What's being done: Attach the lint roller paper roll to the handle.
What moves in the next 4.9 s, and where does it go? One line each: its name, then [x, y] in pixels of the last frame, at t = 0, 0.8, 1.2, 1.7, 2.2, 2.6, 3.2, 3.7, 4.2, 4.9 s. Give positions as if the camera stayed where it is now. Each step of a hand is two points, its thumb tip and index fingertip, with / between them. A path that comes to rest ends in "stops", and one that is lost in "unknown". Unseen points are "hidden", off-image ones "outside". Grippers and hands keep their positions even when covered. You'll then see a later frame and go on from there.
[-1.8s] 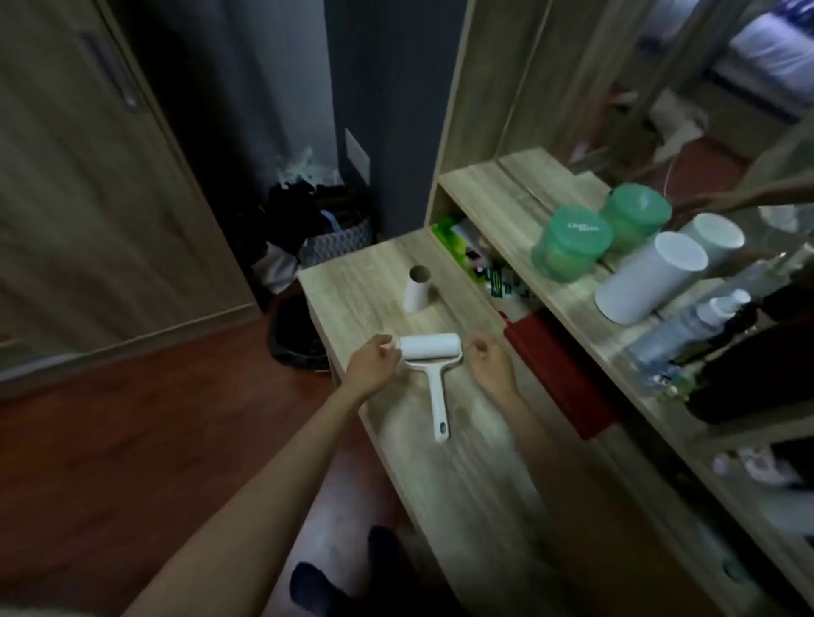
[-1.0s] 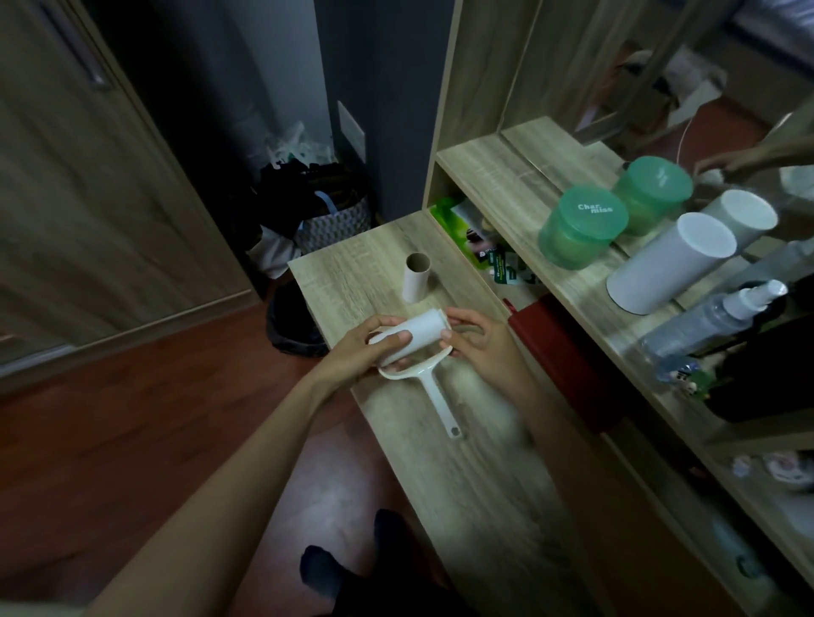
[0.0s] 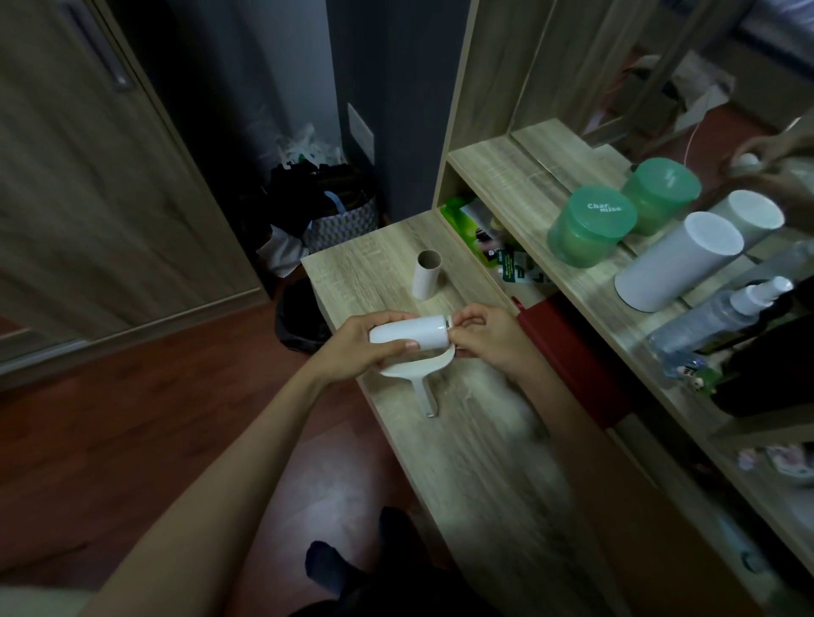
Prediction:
white lint roller handle: [418, 378] [423, 399] [427, 391] [438, 398] [473, 396] [482, 390] [490, 398] stops
left hand: [415, 345]/[420, 325] [413, 351]/[421, 332] [411, 338]/[419, 331] [414, 340]/[418, 340] [420, 344]/[421, 345] [415, 333]/[400, 336] [405, 320]/[396, 321] [390, 303]/[402, 303] stops
right hand: [447, 339]/[448, 329] [437, 347]/[452, 341] [439, 334]/[446, 323] [441, 336]/[453, 331] [463, 343]/[462, 337] [468, 341]/[467, 341] [449, 325]/[448, 312] [433, 332]/[447, 314] [431, 340]/[446, 324] [427, 338]/[443, 322]

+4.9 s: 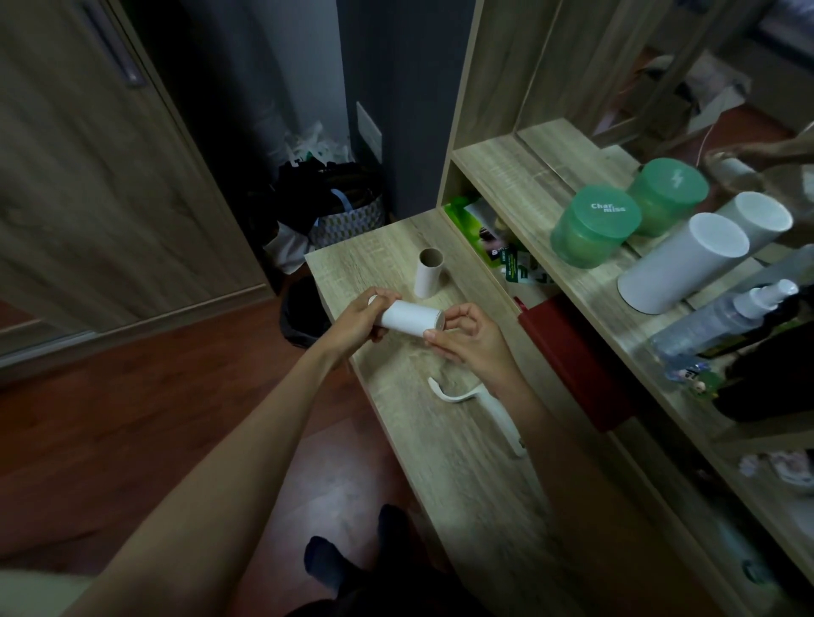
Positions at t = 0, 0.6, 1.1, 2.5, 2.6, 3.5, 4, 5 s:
white paper roll: [410, 319] [414, 320] [416, 326] [401, 314] [415, 316] [450, 322] stops
left hand: [390, 297]/[401, 303] [396, 296]/[406, 304] [398, 300]/[407, 309] [381, 310]/[386, 297] [397, 315]/[402, 301] [419, 327]/[420, 316] [424, 322]/[428, 311] [421, 326]/[427, 310]
right hand: [426, 336]/[443, 320] [427, 339]/[448, 323] [431, 343]/[449, 328] [430, 304]/[427, 307] [437, 302]/[440, 305] [471, 313]/[471, 309] stops

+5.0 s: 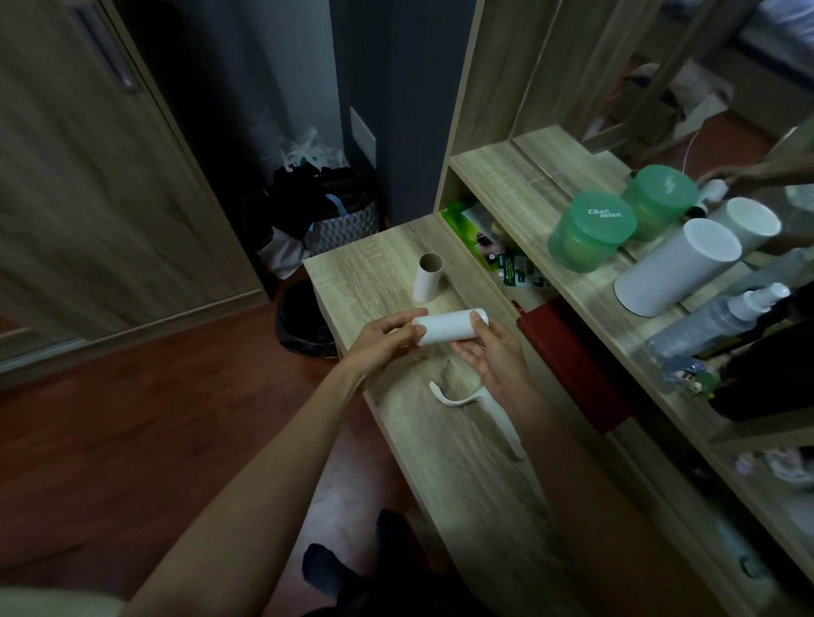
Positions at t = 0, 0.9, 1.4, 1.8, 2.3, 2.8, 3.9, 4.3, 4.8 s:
white paper roll: [450, 327] [465, 330] [378, 314] [245, 277] [257, 291] [299, 313] [325, 329] stops
white paper roll: [427, 277] [427, 277] [427, 277] [427, 277] [427, 277] [427, 277] [427, 277] [425, 282] [415, 301]
round white end cap: hidden [394, 337] hidden hidden hidden hidden [386, 334] [395, 337] [371, 298]
left hand: [423, 331]/[429, 315] [393, 326]/[395, 317] [356, 318]/[355, 295] [222, 284]/[218, 274] [239, 285]/[234, 286] [288, 312]/[285, 304] [361, 313]/[366, 296] [396, 349]/[400, 322] [372, 301]/[369, 293]
right hand: [472, 316]/[466, 315] [482, 323]/[490, 315] [401, 310]/[403, 292] [324, 258]/[326, 249] [296, 253]/[311, 251] [301, 254]/[312, 254] [413, 254]/[420, 235] [423, 277]/[422, 253] [435, 297]/[442, 277]

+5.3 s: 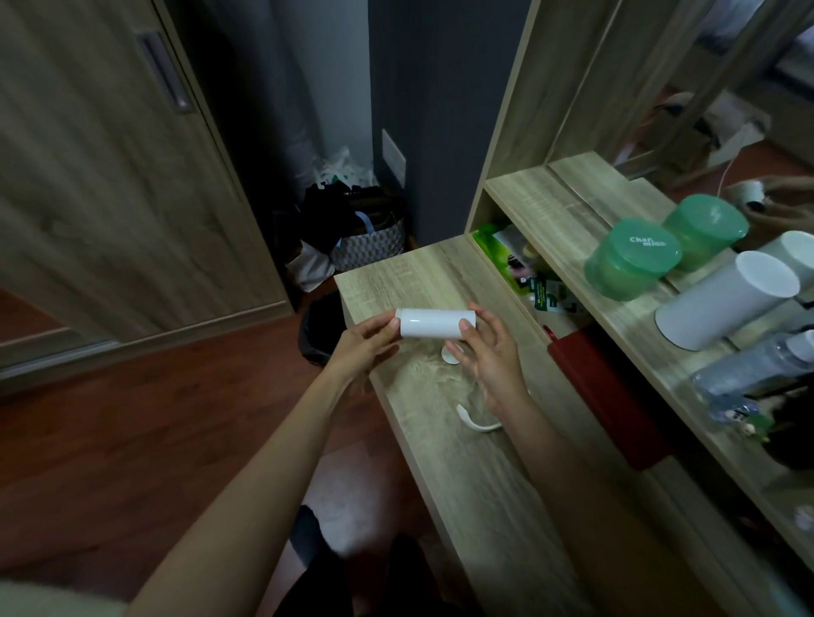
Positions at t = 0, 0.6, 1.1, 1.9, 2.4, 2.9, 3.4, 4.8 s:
white lint roller handle: [493, 426] [493, 426] [493, 426] [493, 426] [493, 426] [508, 419] [485, 394] [459, 397]
white paper roll: [436, 323] [438, 323] [394, 324] [405, 327] [438, 351] [441, 367] [416, 350] [427, 372]
round white end cap: [450, 355] [450, 355] [452, 354] [441, 324] hidden hidden hidden hidden
round white end cap: [398, 322] hidden hidden hidden hidden hidden [424, 380] [425, 415]
left hand: [398, 323]/[400, 315] [407, 318]/[411, 310] [370, 326]/[367, 316] [380, 329]/[381, 324] [433, 376]/[433, 338] [453, 391]/[447, 327] [427, 363]/[408, 324] [436, 392]/[425, 337]
right hand: [462, 324]/[468, 308] [461, 325]/[466, 310] [438, 364]/[441, 344] [440, 325]/[441, 319] [467, 334]/[462, 321] [516, 393]/[527, 397] [496, 356]/[488, 358] [466, 349]/[458, 356]

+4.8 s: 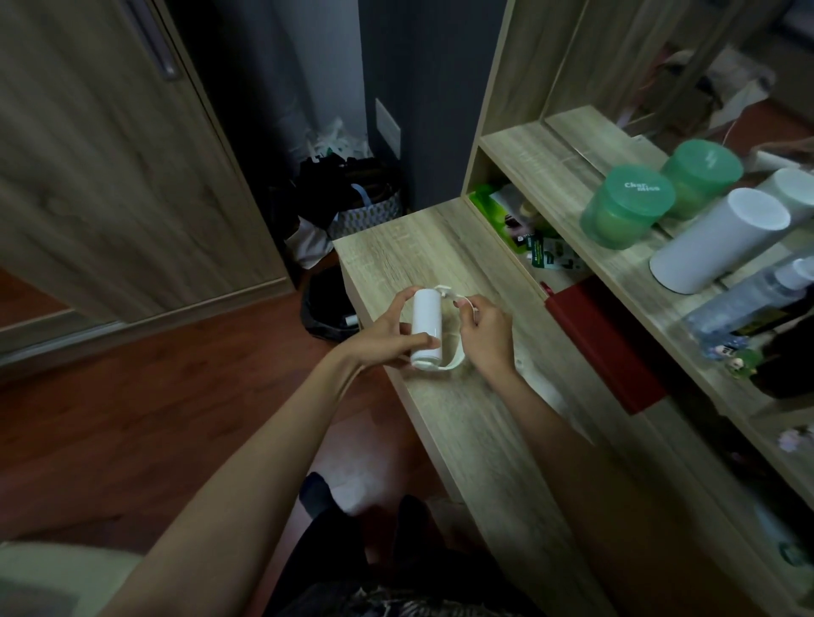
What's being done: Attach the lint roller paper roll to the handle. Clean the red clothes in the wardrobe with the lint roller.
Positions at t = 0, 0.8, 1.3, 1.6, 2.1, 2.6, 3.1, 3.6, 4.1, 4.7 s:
white lint roller handle: [459, 350] [460, 320] [464, 324] [441, 309] [350, 251] [155, 101] outside outside outside outside
white paper roll: [427, 327] [428, 303] [434, 300] [421, 266] [347, 219] [194, 91] outside outside outside outside
wooden sliding wardrobe door: [131, 169] [131, 169] [131, 169] [131, 169] [131, 169] [131, 169] [131, 169] outside outside outside
left hand: [436, 341]/[424, 291] [427, 323]/[423, 281] [430, 321]/[433, 278] [407, 278]/[401, 266] [307, 215]/[316, 221] [96, 97]/[94, 84] [89, 19]/outside [144, 26]/outside [83, 30]/outside outside
right hand: [464, 302]/[457, 310] [473, 282]/[459, 283] [480, 289]/[464, 293] [442, 295]/[423, 327] [357, 246]/[355, 278] [203, 119]/[208, 154] [136, 39]/[150, 62] [157, 21]/[165, 33] [107, 24]/[113, 32] outside

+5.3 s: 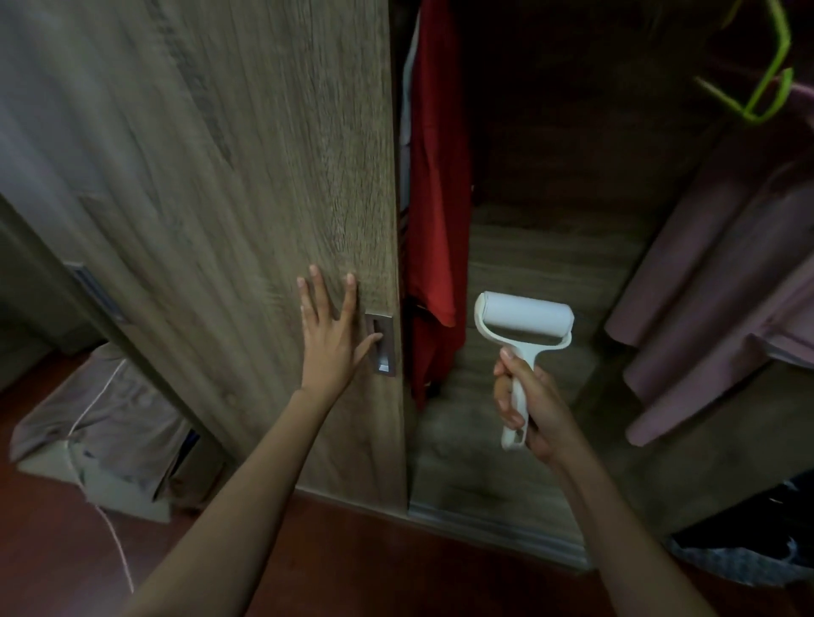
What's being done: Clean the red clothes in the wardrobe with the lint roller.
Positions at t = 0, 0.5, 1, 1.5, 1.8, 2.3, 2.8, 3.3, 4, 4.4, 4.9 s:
white lint roller handle: [524, 359] [534, 322] [575, 283] [504, 253] [440, 242] [401, 270] [373, 177] [413, 136] [459, 76] [473, 90] [487, 52]
white paper roll: [527, 314] [536, 274] [579, 239] [484, 199] [419, 190] [373, 219] [346, 103] [397, 55] [443, 1] [462, 27] [483, 1]
wooden sliding wardrobe door: [248, 235] [238, 229] [162, 53] stops
red polo shirt: [439, 204] [439, 204] [439, 204] [413, 175] [410, 223] [397, 213] [391, 206] [384, 225] [382, 228] [380, 232] [376, 230]
left hand: [382, 329]/[341, 272] [374, 313]/[338, 264] [471, 292]/[447, 265] [348, 306]/[366, 251] [266, 282]/[284, 214] [243, 262]/[245, 199] [220, 246]/[225, 183] [232, 233]/[225, 173] [241, 233]/[228, 169] [242, 233]/[231, 170] [228, 235]/[231, 173]
right hand: [502, 351]/[497, 372] [506, 319]/[512, 343] [556, 286]/[562, 305] [479, 262]/[468, 287] [402, 260]/[430, 283] [363, 303]/[418, 300] [335, 217]/[381, 228] [369, 177]/[429, 183] [419, 116]/[479, 120] [445, 123]/[476, 136] [445, 73]/[485, 90]

